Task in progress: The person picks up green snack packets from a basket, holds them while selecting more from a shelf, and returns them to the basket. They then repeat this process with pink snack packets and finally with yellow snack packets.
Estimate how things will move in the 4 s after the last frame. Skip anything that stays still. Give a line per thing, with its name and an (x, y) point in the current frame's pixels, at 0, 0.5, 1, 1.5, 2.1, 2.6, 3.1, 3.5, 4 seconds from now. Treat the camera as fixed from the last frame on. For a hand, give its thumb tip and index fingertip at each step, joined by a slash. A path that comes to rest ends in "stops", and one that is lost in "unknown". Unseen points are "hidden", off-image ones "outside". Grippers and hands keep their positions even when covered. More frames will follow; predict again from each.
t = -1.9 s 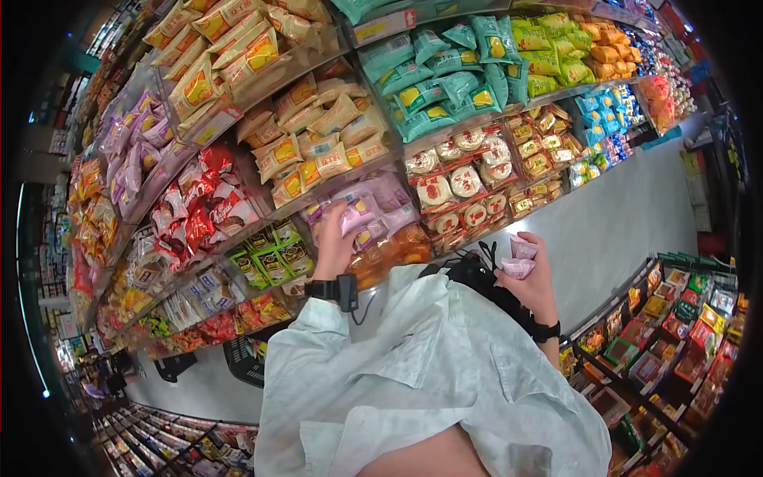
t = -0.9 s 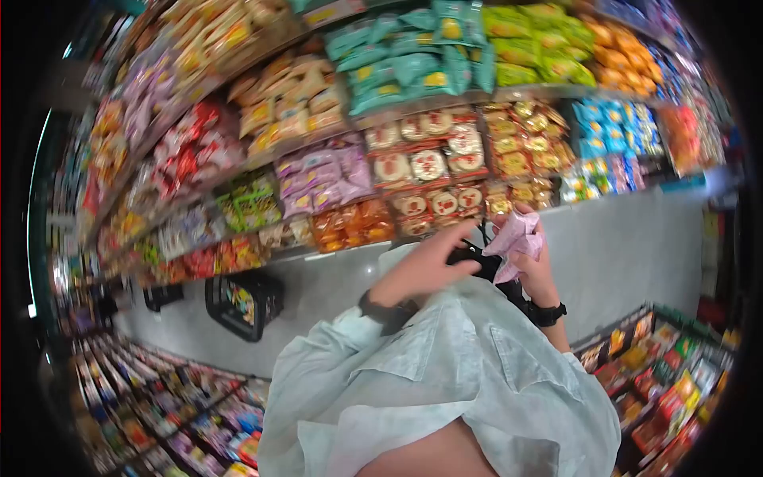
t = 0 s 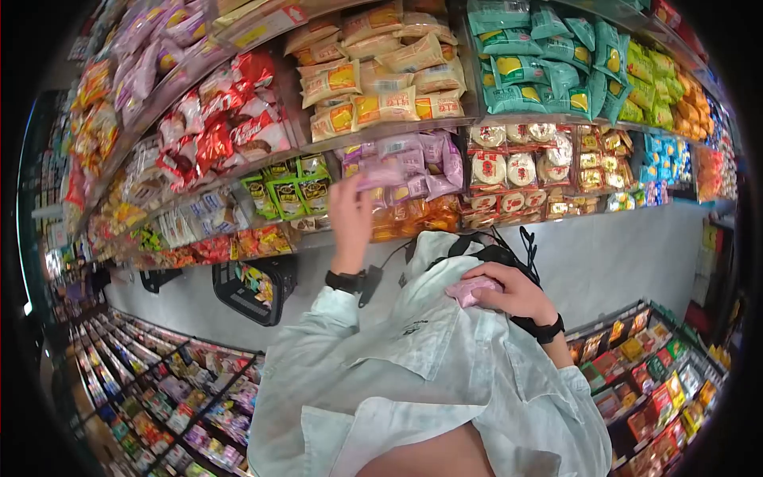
pink snack packet: (380, 176) (357, 159) hidden hidden hidden hidden hidden hidden hidden
pink snack packet: (473, 290) (455, 283) (444, 244) (420, 180) (419, 165) hidden hidden hidden hidden
left hand: (365, 191)/(359, 173) (363, 159)/(351, 149) (434, 257)/(438, 217) (435, 185)/(417, 161) (423, 166)/(419, 155) (447, 245)/(446, 226) (368, 368)/(366, 368) (364, 382)/(366, 379) (356, 399)/(360, 398)
right hand: (478, 297)/(469, 278) (456, 298)/(459, 272) (456, 265)/(456, 228) (491, 276)/(499, 256) (514, 305)/(521, 290) (557, 361)/(563, 349) (508, 358)/(509, 352) (486, 331)/(486, 328) (392, 326)/(395, 324)

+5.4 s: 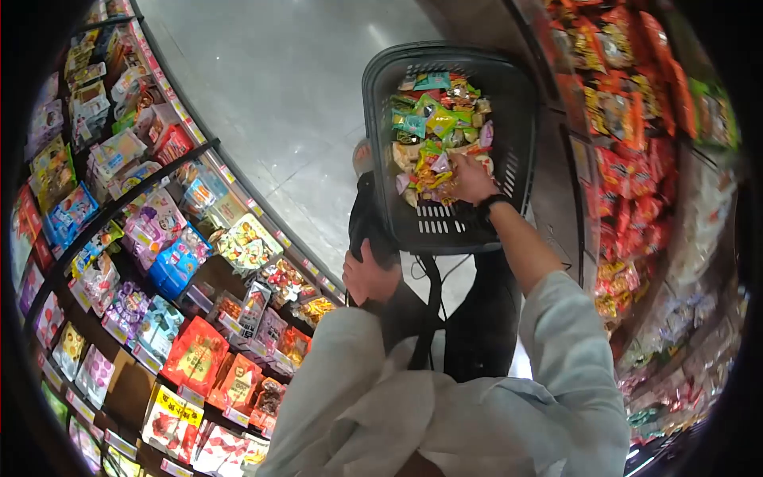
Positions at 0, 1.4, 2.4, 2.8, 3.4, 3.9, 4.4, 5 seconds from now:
yellow-edged clear snack packet: hidden (492, 305) outside outside outside outside (568, 384) (618, 314)
yellow-edged clear snack packet: hidden (514, 273) outside outside outside outside outside (607, 459)
red and orange snack packet: hidden (466, 231) hidden hidden outside (525, 473) (558, 467) (619, 428)
green and black snack packet: hidden hidden hidden hidden hidden hidden (558, 469) (618, 430)
left hand: (394, 264)/(365, 238) (371, 270)/(345, 240) outside outside/(448, 475) outside/(486, 471) outside/(532, 462) outside/(562, 454) (603, 449)/(617, 420)
right hand: (449, 194)/(453, 155) (487, 276)/(510, 225) outside outside outside outside (575, 412)/(578, 400) (633, 386)/(633, 375)

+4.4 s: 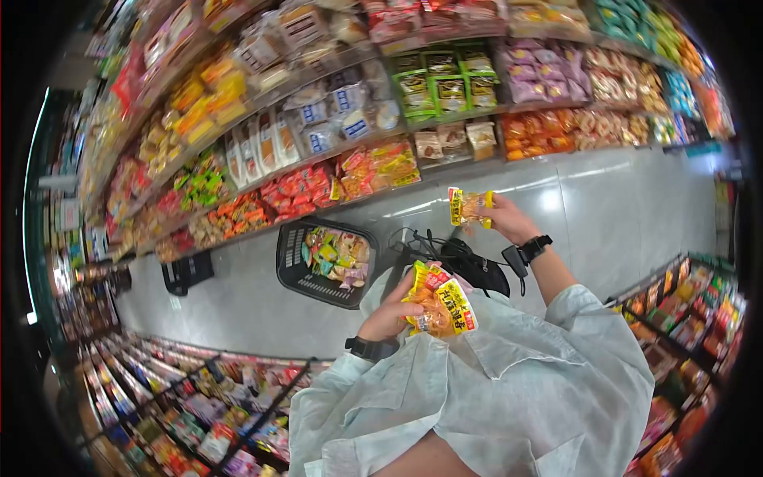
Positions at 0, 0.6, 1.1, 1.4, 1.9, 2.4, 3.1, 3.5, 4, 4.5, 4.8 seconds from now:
yellow-edged clear snack packet: (471, 207) (391, 161) (391, 161) (391, 161) (391, 161) hidden hidden hidden hidden hidden hidden
yellow-edged clear snack packet: (445, 310) (331, 240) (319, 198) (339, 188) (426, 164) (379, 155) (379, 155) (379, 155) hidden hidden hidden
red and orange snack packet: (433, 279) (330, 221) (344, 186) (356, 183) (346, 206) (334, 224) (351, 211) (355, 195) (366, 168) hidden hidden
pink snack packet: hidden hidden hidden hidden (365, 213) (352, 228) (363, 210) (392, 202) (529, 203) (608, 231) (629, 207)
green and black snack packet: (416, 284) (319, 230) (331, 193) (343, 181) (333, 205) (322, 229) (347, 202) (353, 217) (370, 185) (542, 160) (586, 156)
left hand: (422, 311)/(434, 265) (325, 248)/(334, 221) (317, 199)/(345, 186) (338, 203)/(365, 171) (340, 225)/(352, 191) (329, 242)/(334, 214) (344, 207)/(363, 190) (341, 185)/(363, 185) (354, 167)/(367, 166) (550, 149)/(553, 156) (593, 144)/(594, 155)
right hand: (474, 211)/(471, 201) (387, 156)/(386, 156) (345, 208)/(341, 194) (386, 186)/(380, 173) (440, 166)/(437, 162) (395, 153)/(397, 152) (364, 218)/(360, 186) (400, 211)/(401, 187) (532, 217)/(539, 194) (608, 240)/(608, 238) (634, 213)/(632, 214)

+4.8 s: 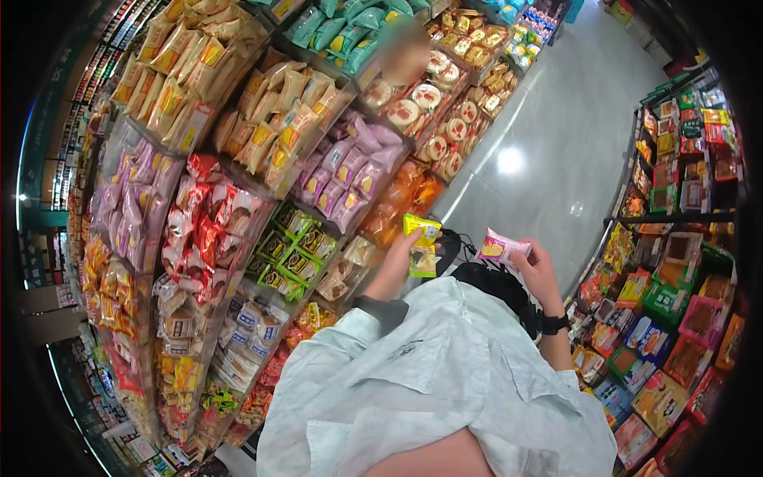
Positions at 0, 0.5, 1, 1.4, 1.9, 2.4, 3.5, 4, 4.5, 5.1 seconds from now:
pink snack packet: (503, 249) (452, 166) (421, 124) hidden hidden hidden hidden hidden hidden hidden
green and black snack packet: (421, 246) (400, 190) (420, 162) (366, 175) (342, 157) (383, 188) (508, 283) (474, 356) (365, 430) (302, 353)
left hand: (417, 230)/(432, 228) (405, 183)/(407, 175) (424, 151)/(420, 146) (352, 164)/(354, 163) (334, 144)/(335, 144) (370, 174)/(377, 172) (494, 301)/(487, 287) (473, 369)/(463, 363) (367, 434)/(359, 432) (317, 400)/(306, 391)
right hand: (511, 254)/(513, 251) (465, 165)/(465, 159) (424, 123)/(412, 115) (430, 94)/(421, 93) (441, 99)/(433, 96) (468, 149)/(463, 138) (532, 280)/(526, 289) (496, 342)/(488, 338) (371, 430)/(366, 428) (314, 360)/(307, 350)

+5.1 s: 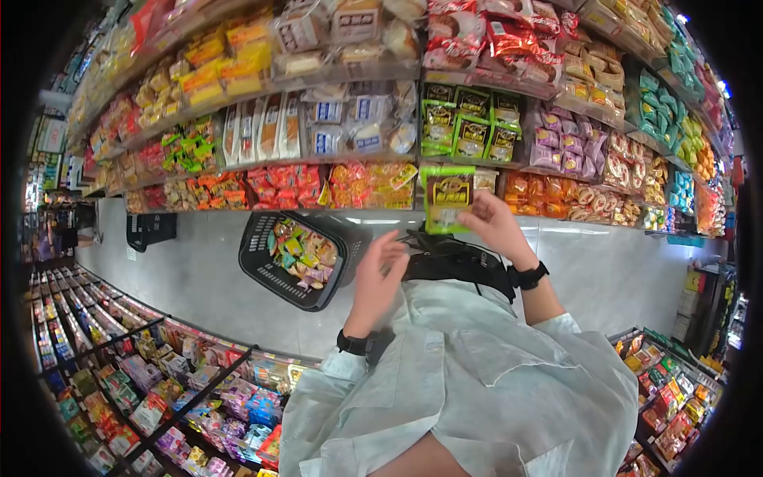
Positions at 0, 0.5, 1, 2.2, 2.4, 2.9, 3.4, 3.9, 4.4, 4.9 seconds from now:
green and black snack packet: (448, 199) (505, 115) (504, 115) (504, 115) (504, 115) hidden hidden hidden hidden hidden
left hand: (404, 257)/(397, 235) (433, 194)/(427, 182) (452, 200)/(449, 188) (357, 347)/(352, 332) (347, 366)/(340, 351) (321, 396)/(316, 389) (282, 353)/(282, 348) (303, 325)/(294, 328) (302, 316)/(290, 315) (305, 317)/(294, 318)
right hand: (461, 218)/(460, 203) (510, 119)/(517, 109) (525, 145)/(523, 137) (475, 343)/(475, 336) (467, 346)/(466, 338) (452, 363)/(452, 357) (406, 335)/(407, 330) (306, 273)/(309, 270) (306, 260)/(299, 253) (311, 268)/(305, 259)

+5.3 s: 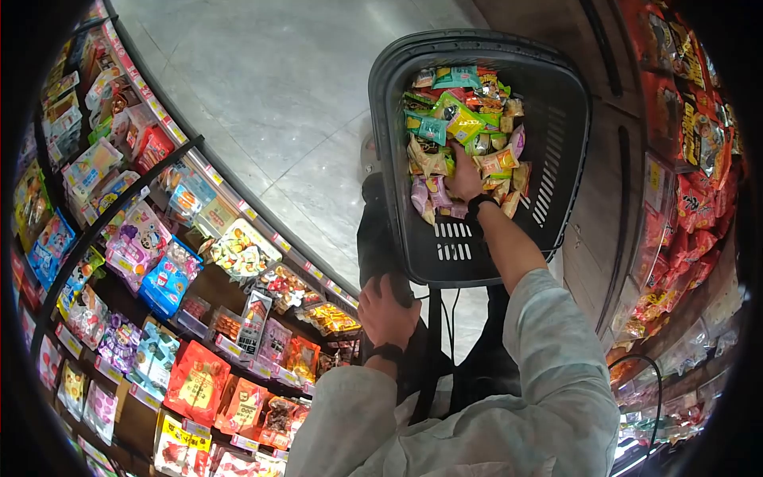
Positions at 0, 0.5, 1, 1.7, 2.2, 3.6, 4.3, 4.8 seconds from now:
bunch of green snack packets: (461, 122) (461, 122) (459, 128) (526, 368) outside outside (568, 465) (573, 458)
green and black snack packet: hidden hidden hidden (571, 338) hidden outside (576, 471) (593, 451)
left hand: (415, 302)/(385, 275) (413, 302)/(385, 275) (410, 302)/(381, 276) (385, 311)/(355, 267) unknown
right hand: (447, 177)/(453, 144) (451, 179)/(456, 159) (464, 142)/(479, 109) (537, 389)/(575, 362) unknown

